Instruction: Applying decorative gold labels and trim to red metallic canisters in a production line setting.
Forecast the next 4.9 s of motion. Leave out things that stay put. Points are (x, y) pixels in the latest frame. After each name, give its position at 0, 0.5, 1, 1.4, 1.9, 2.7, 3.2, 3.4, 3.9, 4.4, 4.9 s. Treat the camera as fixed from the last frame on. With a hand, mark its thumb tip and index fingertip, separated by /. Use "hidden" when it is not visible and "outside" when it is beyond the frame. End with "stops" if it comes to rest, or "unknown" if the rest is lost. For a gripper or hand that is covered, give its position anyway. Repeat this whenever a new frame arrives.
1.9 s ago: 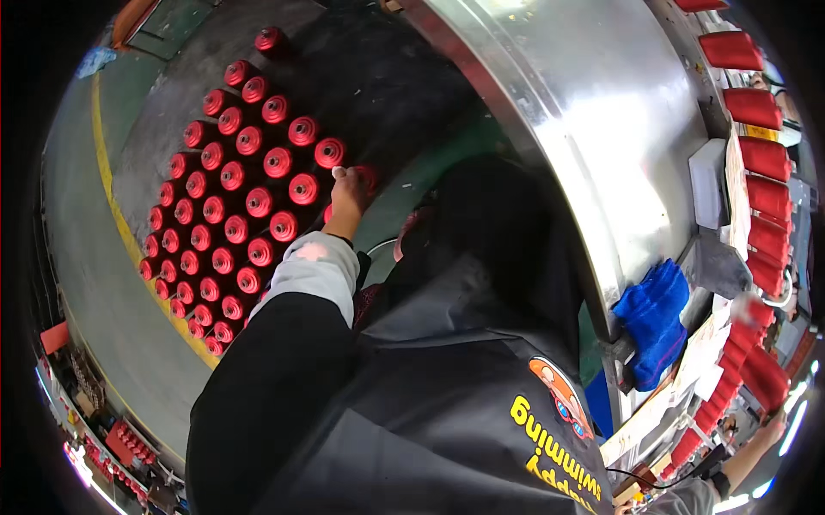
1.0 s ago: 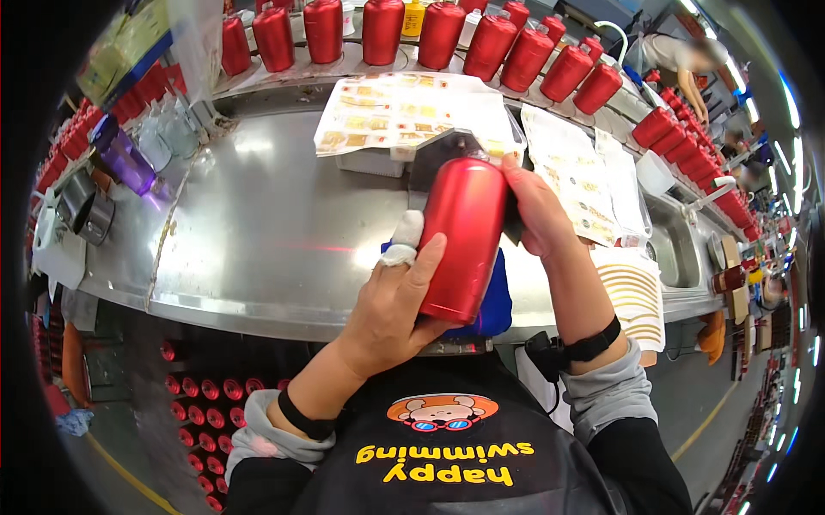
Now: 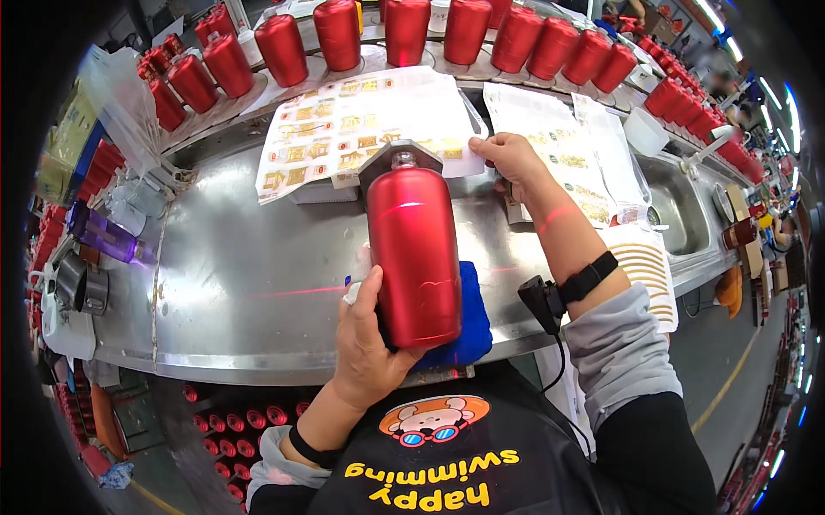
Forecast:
gold Chinese character decal: hidden hidden hidden hidden (521, 202) (435, 237) (426, 238) (423, 238) stops
left hand: (436, 339)/(375, 270) (431, 337)/(375, 269) (429, 341)/(360, 268) (433, 345)/(373, 265) (424, 335)/(381, 265) (432, 341)/(384, 252) (426, 260)/(369, 202) (423, 258)/(370, 202) (423, 261)/(370, 204) (408, 251)/(369, 201) (407, 253)/(370, 205)
right hand: (468, 139)/(478, 155) (482, 143)/(487, 147) (587, 144)/(592, 146) (579, 126)/(588, 125) (567, 184)/(585, 176) (444, 194)/(451, 181) (422, 193)/(433, 180) (422, 190)/(432, 179) (419, 192)/(430, 179) (455, 237)/(448, 195) (436, 269)/(442, 199)

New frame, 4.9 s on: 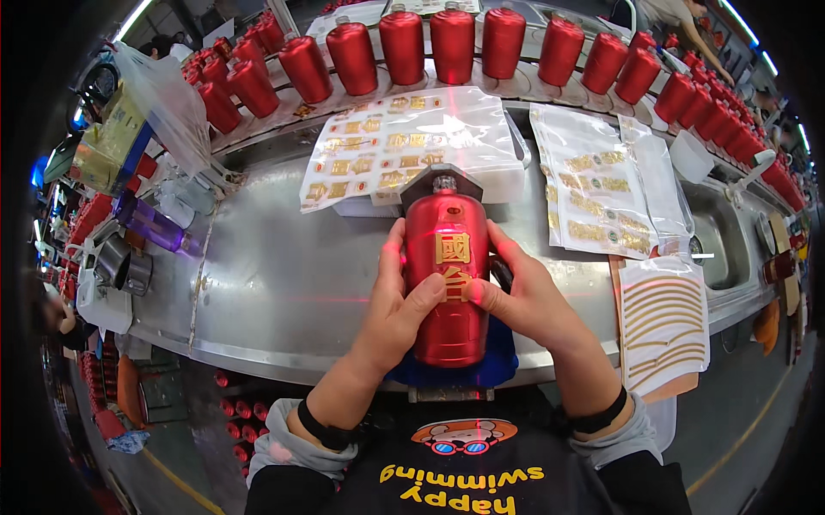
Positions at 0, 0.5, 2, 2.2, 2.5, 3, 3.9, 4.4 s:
left hand: (439, 274)/(409, 223) (447, 240)/(411, 204) (439, 203)/(428, 192) (436, 204)/(420, 182) (438, 207)/(423, 182) (438, 203)/(424, 181) (435, 195)/(449, 167) (445, 200)/(447, 169)

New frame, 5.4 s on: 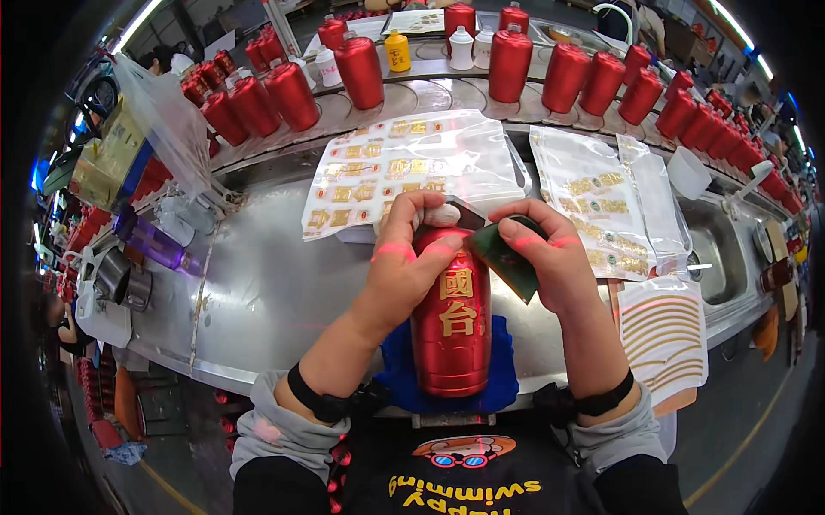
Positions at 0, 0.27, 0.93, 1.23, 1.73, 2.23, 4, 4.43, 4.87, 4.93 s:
gold Chinese character decal: (456, 296) (455, 296) (455, 297) (462, 298) (459, 286) (453, 288) (487, 248) (461, 276) (421, 278) (425, 278)
dark green squeegee card: (507, 256) (522, 269) (486, 283) (446, 230) (525, 299) (473, 297) (538, 274) (493, 369) hidden hidden
left hand: (447, 241)/(438, 199) (445, 241)/(433, 199) (431, 227)/(446, 200) (407, 231)/(414, 199) (469, 359)/(489, 291) (467, 382)/(424, 309) (497, 377)/(477, 310) (472, 381)/(413, 296) (456, 379)/(392, 295) (459, 379)/(397, 295)
right hand: (503, 225)/(493, 220) (522, 239)/(514, 232) (482, 286)/(483, 264) (457, 204)/(462, 187) (531, 276)/(529, 267) (472, 308)/(477, 294) (538, 246)/(535, 238) (495, 377)/(491, 359) (634, 283)/(620, 264) (649, 256)/(627, 239)

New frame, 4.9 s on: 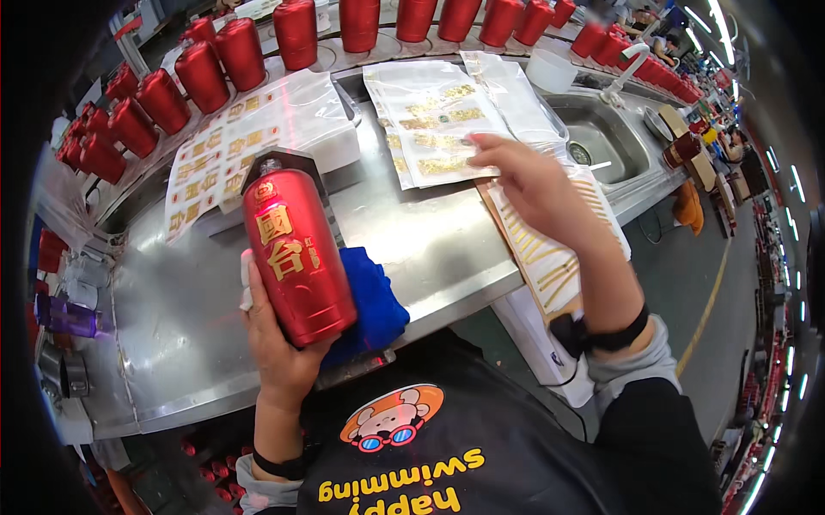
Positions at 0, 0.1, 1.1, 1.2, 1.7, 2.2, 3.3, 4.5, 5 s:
red metallic bottle: (298, 254) (301, 253) (313, 278) (310, 271) (325, 261) (305, 253) stops
gold Chinese character decal: (278, 238) (282, 237) (303, 287) (302, 277) (326, 239) hidden (296, 224) stops
gold band decal with green emblem: (438, 102) (438, 102) (441, 87) (441, 85) hidden hidden (322, 305) (313, 294) (321, 290)
left hand: (344, 327)/(249, 262) (346, 326)/(253, 260) (353, 350)/(266, 275) (351, 342)/(270, 272) (350, 347)/(274, 269) (294, 256)/(302, 241) (295, 304)/(292, 303) (290, 286)/(284, 293) (289, 285)/(287, 290)
right hand: (502, 174)/(476, 157) (519, 148)/(489, 138) (455, 72)/(462, 63) (455, 69)/(464, 61) (439, 72)/(442, 60) (300, 228)/(306, 201) (389, 260)/(398, 264) (390, 252)/(401, 259) (393, 251)/(397, 251)

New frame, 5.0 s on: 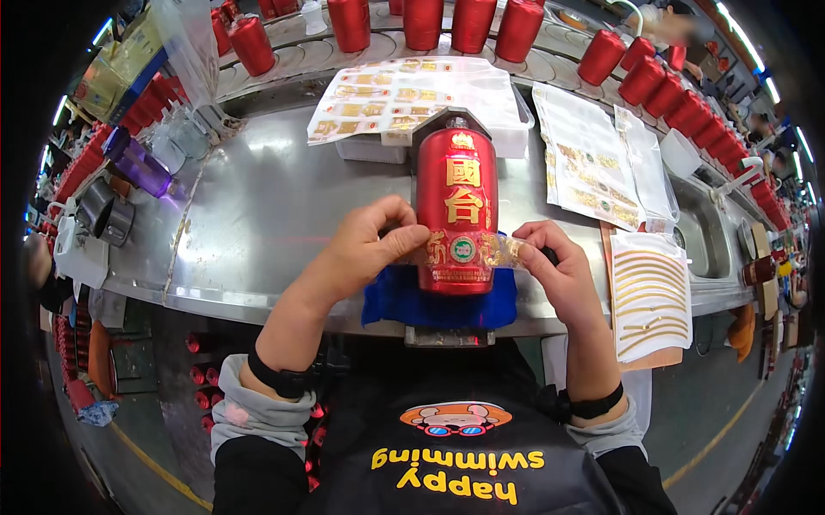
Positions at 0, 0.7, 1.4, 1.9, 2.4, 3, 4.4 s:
gold Chinese character decal: (463, 183) (464, 184) (463, 183) (462, 184) (485, 187) (487, 188) hidden
gold band decal with green emblem: (463, 250) (461, 250) (461, 249) (459, 249) (455, 248) (456, 249) (443, 247)
dark green squeegee card: (548, 256) (510, 254) (509, 253) (480, 260) (520, 273) (513, 274) (500, 253)
left hand: (426, 233)/(417, 238) (448, 261)/(413, 201) (450, 263)/(414, 199) (450, 300)/(408, 206) (470, 281)/(408, 193) (463, 305)/(413, 229) (460, 297)/(403, 212)
right hand: (524, 247)/(525, 250) (480, 268)/(499, 201) (481, 268)/(499, 199) (494, 282)/(494, 262) (521, 247)/(519, 238) (513, 249)/(511, 245) (507, 236)/(506, 228)

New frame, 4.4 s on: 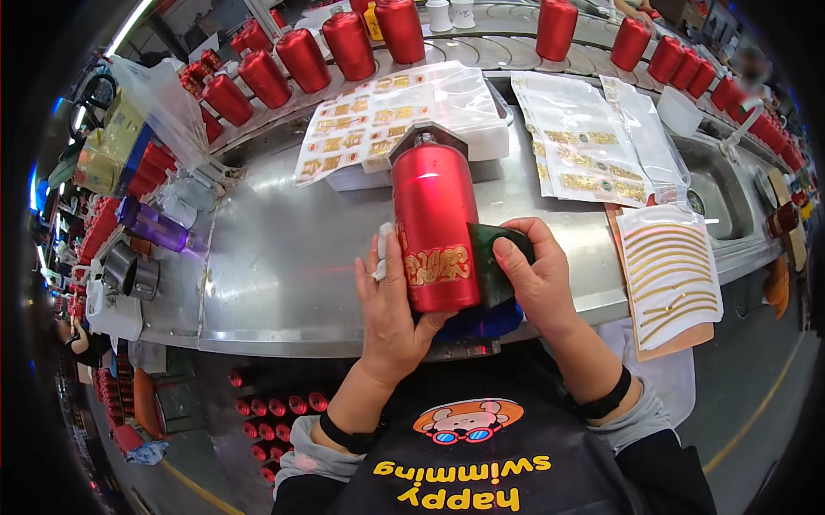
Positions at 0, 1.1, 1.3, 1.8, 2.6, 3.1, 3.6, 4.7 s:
red metallic bottle: (436, 227) (446, 222) (443, 225) (448, 223) (452, 220) (453, 220) (452, 222) (437, 225)
gold Chinese character decal: hidden (410, 213) (416, 203) (434, 201) hidden hidden hidden (451, 201)
gold band decal with green emblem: (436, 264) (448, 261) (447, 265) (444, 263) (440, 259) (469, 253) (471, 255) (437, 264)
dark green squeegee card: (495, 259) (472, 215) (461, 239) (462, 256) (464, 262) (519, 241) (463, 325) (493, 278)
left hand: (462, 309)/(391, 237) (447, 305)/(376, 235) (448, 305)/(375, 232) (456, 302)/(386, 229) (463, 304)/(402, 235) (467, 285)/(396, 218) (425, 252)/(398, 216) (465, 335)/(451, 281)
right hand: (497, 241)/(498, 232) (475, 231)/(479, 210) (463, 240)/(463, 220) (463, 255)/(464, 229) (460, 235)/(463, 218) (513, 225)/(513, 215) (476, 313)/(462, 291) (493, 260)/(501, 249)

